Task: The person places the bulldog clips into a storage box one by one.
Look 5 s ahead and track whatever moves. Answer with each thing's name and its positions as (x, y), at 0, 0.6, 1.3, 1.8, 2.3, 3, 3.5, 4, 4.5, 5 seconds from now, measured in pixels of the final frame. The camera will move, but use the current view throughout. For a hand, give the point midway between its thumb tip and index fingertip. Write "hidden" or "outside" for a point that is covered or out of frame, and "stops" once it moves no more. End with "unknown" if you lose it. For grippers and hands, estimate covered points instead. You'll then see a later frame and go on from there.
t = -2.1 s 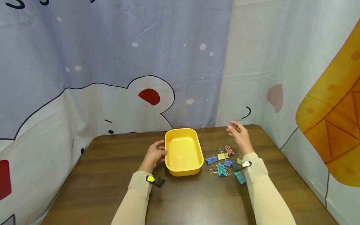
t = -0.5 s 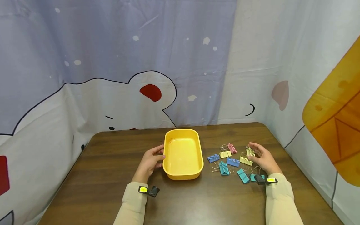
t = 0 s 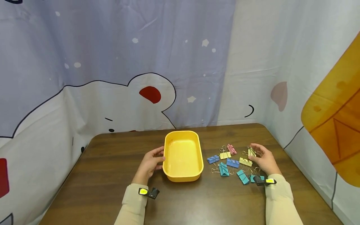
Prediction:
yellow bulldog clip: (252, 153) (251, 144) (235, 141) (213, 141) (195, 143) (190, 157) stops
right hand: (248, 149) (249, 141) (232, 137) (210, 138) (193, 140) (191, 141) (199, 138) (212, 135) (223, 137) (226, 140)

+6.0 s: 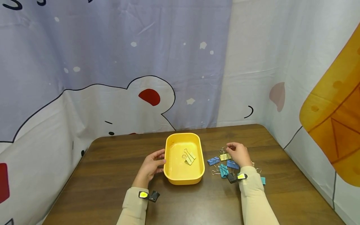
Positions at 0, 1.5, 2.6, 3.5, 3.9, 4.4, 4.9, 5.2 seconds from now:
pink bulldog clip: hidden (227, 146) (210, 144) (199, 146) (194, 153) stops
right hand: (226, 146) (231, 139) (214, 137) (202, 139) (202, 139) (208, 136) (216, 134) (221, 135)

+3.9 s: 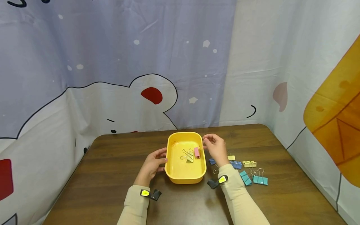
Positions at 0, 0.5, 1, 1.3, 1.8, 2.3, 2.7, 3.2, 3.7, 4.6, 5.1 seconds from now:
right hand: (203, 138) (210, 136) (218, 133) (223, 134) (227, 137) (232, 138) (232, 140) (227, 143) stops

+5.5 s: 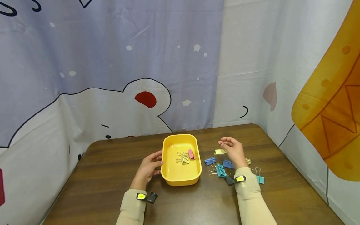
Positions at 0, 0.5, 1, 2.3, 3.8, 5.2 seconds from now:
yellow bulldog clip: (220, 151) (213, 150) (203, 150) (190, 168) stops
right hand: (220, 141) (212, 140) (202, 140) (192, 142) (213, 142) (248, 151)

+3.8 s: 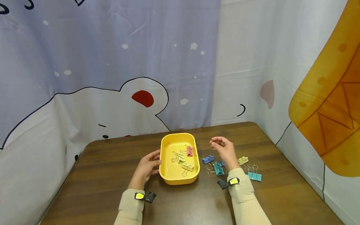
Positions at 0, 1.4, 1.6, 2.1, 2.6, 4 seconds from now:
right hand: (211, 141) (245, 149) (244, 152) (241, 155) stops

